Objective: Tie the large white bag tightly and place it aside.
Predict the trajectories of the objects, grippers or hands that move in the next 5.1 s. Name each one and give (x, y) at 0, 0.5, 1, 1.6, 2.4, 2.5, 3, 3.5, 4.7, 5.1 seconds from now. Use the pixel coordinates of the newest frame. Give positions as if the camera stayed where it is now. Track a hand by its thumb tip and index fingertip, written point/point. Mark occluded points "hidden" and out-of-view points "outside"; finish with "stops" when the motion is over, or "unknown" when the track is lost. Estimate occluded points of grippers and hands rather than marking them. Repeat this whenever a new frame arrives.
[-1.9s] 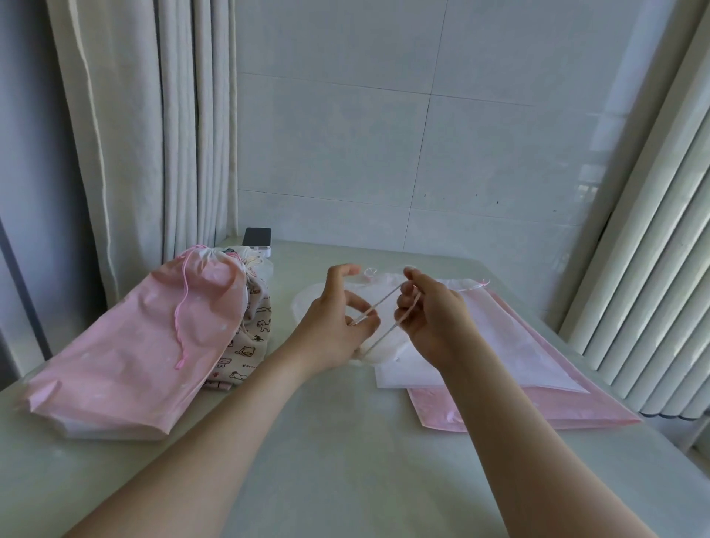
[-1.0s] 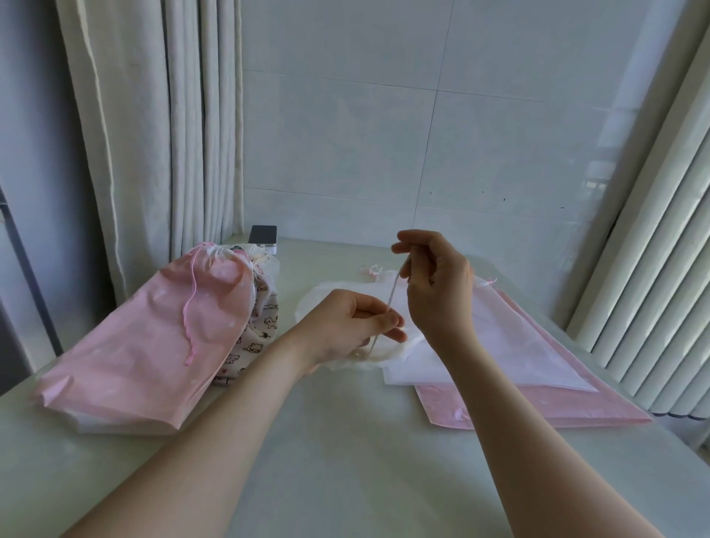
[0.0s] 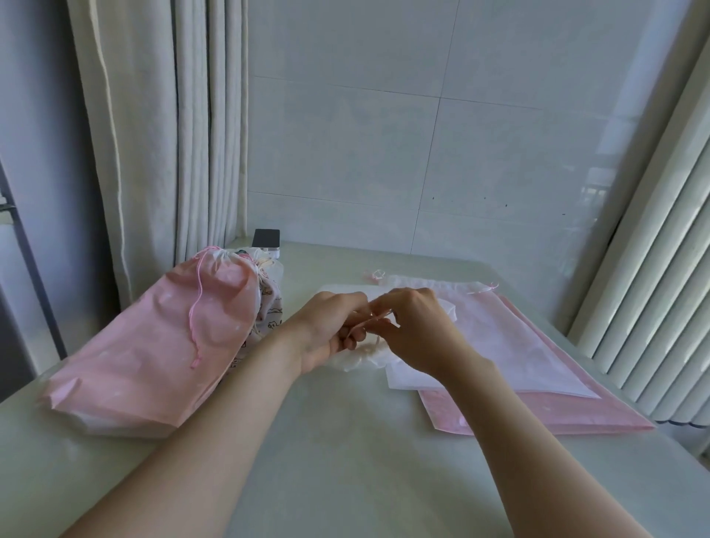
large translucent white drawstring bag: (372, 300) (372, 302) (370, 295) (368, 305) (368, 299) (371, 293) (383, 272) (377, 284) (385, 301) (385, 298)
left hand: (371, 313)/(375, 320) (354, 328)/(361, 314) (380, 314)/(374, 311) (329, 247)/(317, 270) (373, 317)/(340, 314) (368, 310)/(339, 307) (361, 293)/(348, 299) (348, 299)/(351, 315) (361, 279)/(357, 304) (353, 283)/(353, 305)
right hand: (369, 321)/(363, 320) (383, 317)/(372, 321) (381, 306)/(379, 289) (388, 312)/(379, 302) (389, 313)/(379, 316) (388, 308)/(374, 311) (386, 293)/(381, 297) (384, 306)/(377, 311) (368, 319)/(390, 335) (364, 325)/(378, 333)

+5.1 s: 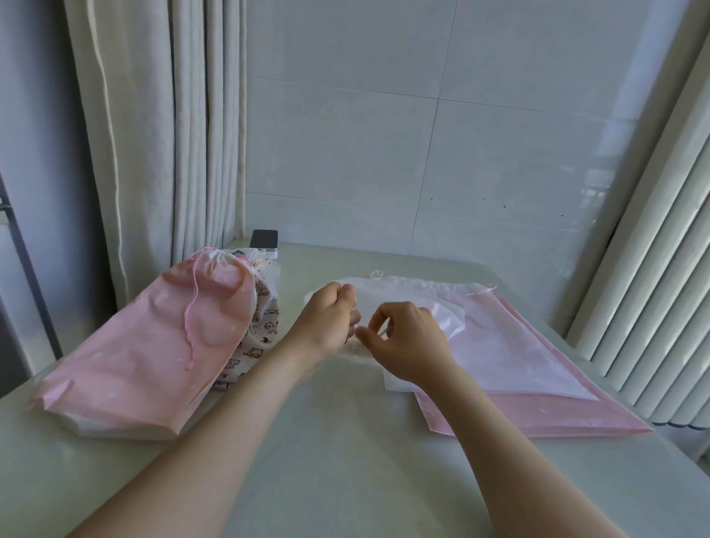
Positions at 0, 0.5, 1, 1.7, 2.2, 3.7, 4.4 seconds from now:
large translucent white drawstring bag: (380, 300) (374, 294) (367, 301) (372, 319) (376, 321) (370, 315) (368, 316)
left hand: (348, 285)/(348, 307) (354, 300)/(361, 319) (364, 314)/(365, 329) (391, 353)/(379, 367) (370, 340)/(375, 352) (351, 314)/(370, 307) (331, 257)/(337, 269)
right hand: (360, 326)/(374, 335) (368, 307)/(369, 315) (381, 302)/(382, 313) (396, 297)/(387, 291) (405, 295)/(386, 288) (374, 308)/(372, 318) (386, 302)/(382, 311)

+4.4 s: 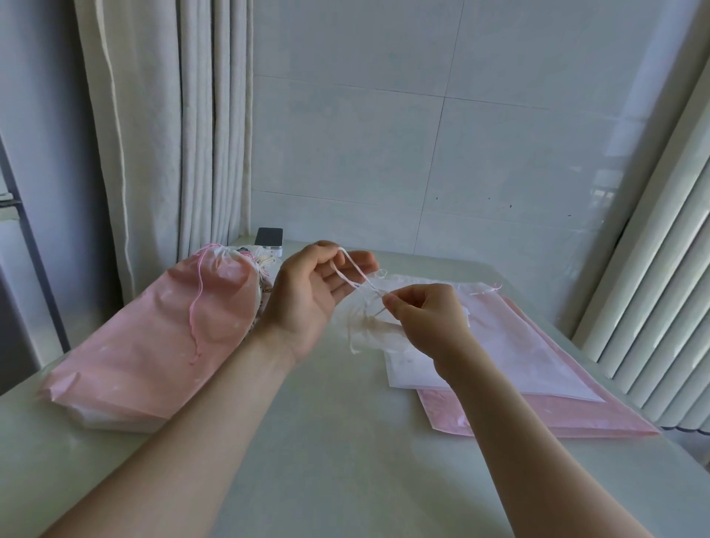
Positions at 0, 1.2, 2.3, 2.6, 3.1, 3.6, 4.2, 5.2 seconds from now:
large translucent white drawstring bag: (372, 313) (378, 302) (376, 298) (377, 296) (389, 288) (397, 265) (333, 266) (229, 330)
left hand: (335, 254)/(341, 265) (369, 323)/(351, 326) (318, 323)/(319, 321) (325, 313)/(320, 313) (349, 318)/(327, 266) (357, 238)/(340, 245) (272, 159)/(259, 194) (260, 294)/(211, 255)
right hand: (390, 299)/(386, 309) (417, 305)/(414, 311) (423, 301)/(420, 308) (433, 294)/(427, 295) (444, 261)/(446, 254) (465, 258)/(495, 231) (425, 257)/(413, 231) (268, 297)/(281, 261)

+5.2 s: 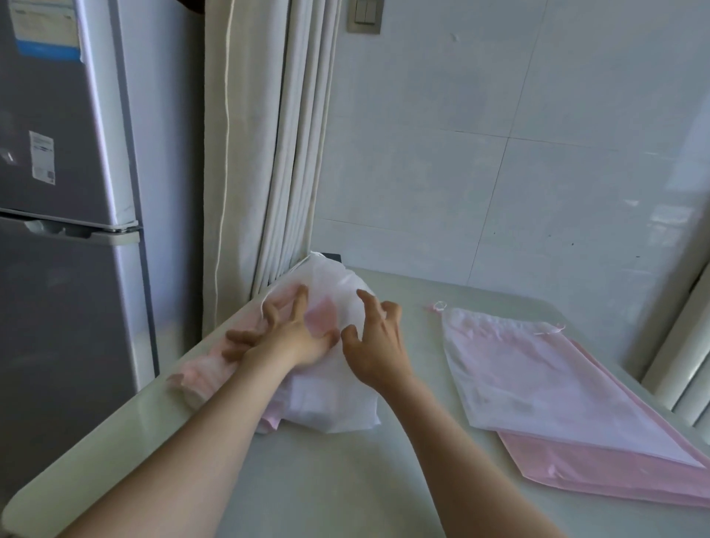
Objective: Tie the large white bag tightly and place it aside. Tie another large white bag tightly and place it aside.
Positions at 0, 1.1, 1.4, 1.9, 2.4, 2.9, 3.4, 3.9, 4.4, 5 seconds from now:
large translucent white drawstring bag: (311, 355) (313, 336) stops
large translucent white drawstring bag: (532, 379) (532, 379) (532, 379) (558, 386) (550, 399) (507, 357) (487, 308) (498, 334) (489, 340) (477, 358)
left hand: (342, 323)/(298, 284) (419, 309)/(425, 316) (446, 346)/(445, 354) (449, 338)/(439, 349) (434, 309)/(441, 322) (441, 305)/(433, 317) (449, 292)/(465, 301) (481, 336)/(464, 315) (472, 318)/(467, 318) (474, 330)/(460, 299)
right hand: (351, 327)/(361, 293) (455, 331)/(444, 328) (460, 360)/(487, 364) (494, 353)/(494, 357) (486, 353)/(479, 340) (464, 375)/(449, 342) (551, 319)/(539, 315) (578, 357)/(570, 327) (551, 371)/(548, 371) (539, 378)/(537, 375)

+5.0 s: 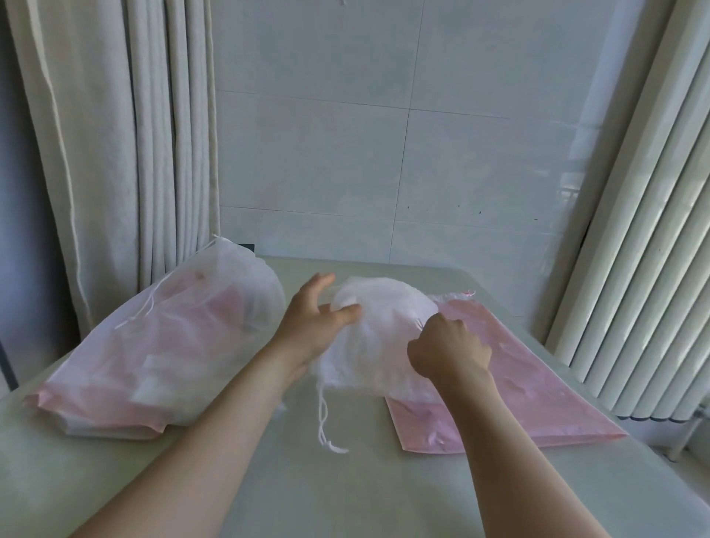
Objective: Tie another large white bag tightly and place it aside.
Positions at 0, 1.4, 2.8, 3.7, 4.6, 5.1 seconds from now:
large translucent white drawstring bag: (377, 335) (368, 315) (357, 313) (355, 315) (359, 306) (354, 309)
left hand: (361, 307)/(349, 277) (298, 330)/(319, 313) (279, 293)/(277, 303) (284, 312)/(279, 338) (321, 312)/(313, 333) (285, 299)/(281, 326)
right hand: (432, 346)/(430, 344) (460, 292)/(445, 291) (447, 329)/(436, 331) (441, 349)/(442, 353) (414, 335)/(398, 334) (415, 317)/(433, 337)

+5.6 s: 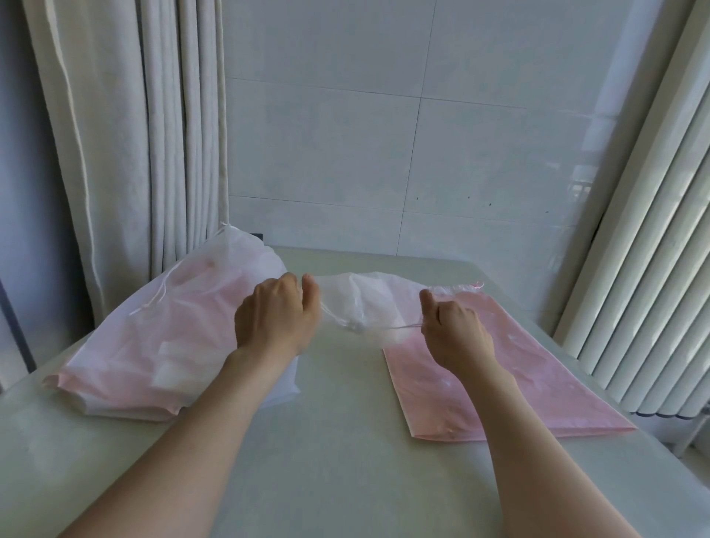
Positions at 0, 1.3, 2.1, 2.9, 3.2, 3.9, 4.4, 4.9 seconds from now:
large translucent white drawstring bag: (366, 304) (363, 307) (378, 306) (368, 313) (376, 315) (364, 313) stops
left hand: (302, 276)/(291, 305) (308, 331)/(331, 326) (347, 316)/(363, 295) (356, 323)/(351, 302) (354, 310)/(355, 327) (393, 335)/(397, 359) (373, 319)/(378, 336) (347, 321)/(349, 321)
right hand: (429, 295)/(436, 334) (407, 314)/(403, 306) (381, 321)/(359, 316) (395, 280)/(392, 281) (414, 308)/(402, 301) (412, 297)/(387, 273) (378, 317)/(369, 300) (361, 323)/(350, 316)

